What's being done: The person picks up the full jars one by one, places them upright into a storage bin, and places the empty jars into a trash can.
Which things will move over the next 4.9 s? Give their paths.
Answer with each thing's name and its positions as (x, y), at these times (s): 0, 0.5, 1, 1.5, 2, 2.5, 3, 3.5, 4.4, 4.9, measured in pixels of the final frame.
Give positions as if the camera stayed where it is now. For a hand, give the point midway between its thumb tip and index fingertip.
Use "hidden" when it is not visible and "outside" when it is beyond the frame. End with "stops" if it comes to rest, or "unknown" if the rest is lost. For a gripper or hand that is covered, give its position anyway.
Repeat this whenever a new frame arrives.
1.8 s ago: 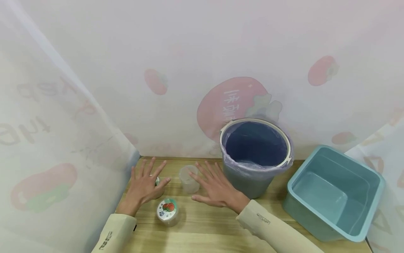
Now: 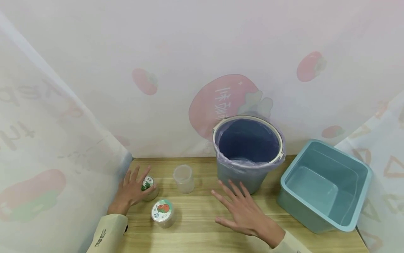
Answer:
small jar with green tree lid: (149, 187) (149, 187) (149, 187) (151, 187) (151, 187) (151, 184) (158, 180) (177, 184) (220, 203) (244, 212)
left hand: (147, 175) (148, 177) (149, 179) (150, 180) (149, 181) (149, 179) (157, 175) (177, 182) (220, 204) (242, 215)

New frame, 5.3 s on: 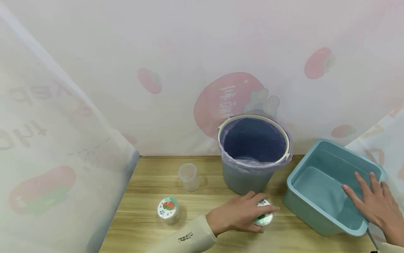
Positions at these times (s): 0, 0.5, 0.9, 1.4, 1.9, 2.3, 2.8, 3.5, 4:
small jar with green tree lid: (264, 214) (289, 207) (309, 199) (331, 190) (342, 186) (344, 182) (339, 182) (328, 191) (321, 196)
left hand: (262, 220) (288, 212) (308, 205) (329, 197) (339, 191) (340, 186) (332, 185) (321, 190) (312, 192)

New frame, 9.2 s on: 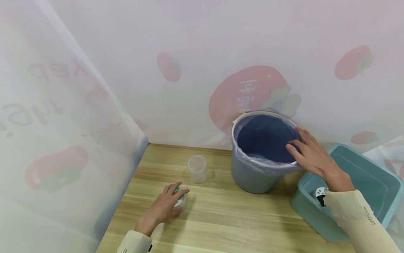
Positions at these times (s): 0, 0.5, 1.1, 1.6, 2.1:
small jar with red and teal cartoon lid: (179, 199) (179, 188) (191, 162) (204, 145) (223, 133)
left hand: (179, 199) (180, 188) (192, 165) (206, 149) (224, 134)

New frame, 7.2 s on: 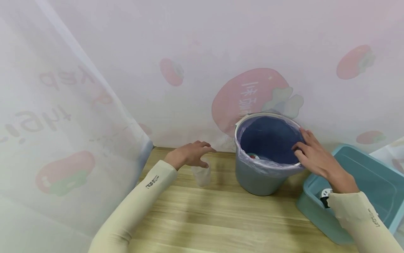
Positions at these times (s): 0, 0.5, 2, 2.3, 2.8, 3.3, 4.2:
clear empty plastic jar: (203, 174) (203, 174) (204, 175) (203, 175) (206, 171) (207, 162) (217, 143)
left hand: (205, 159) (204, 167) (202, 171) (202, 171) (205, 167) (205, 159) (217, 137)

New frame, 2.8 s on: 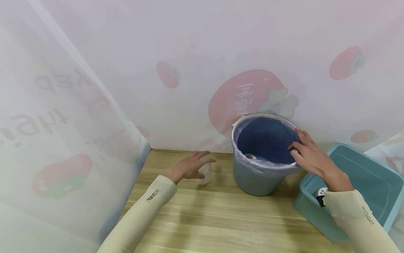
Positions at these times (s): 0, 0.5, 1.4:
clear empty plastic jar: (203, 172) (204, 163) (214, 144)
left hand: (203, 168) (203, 160) (213, 138)

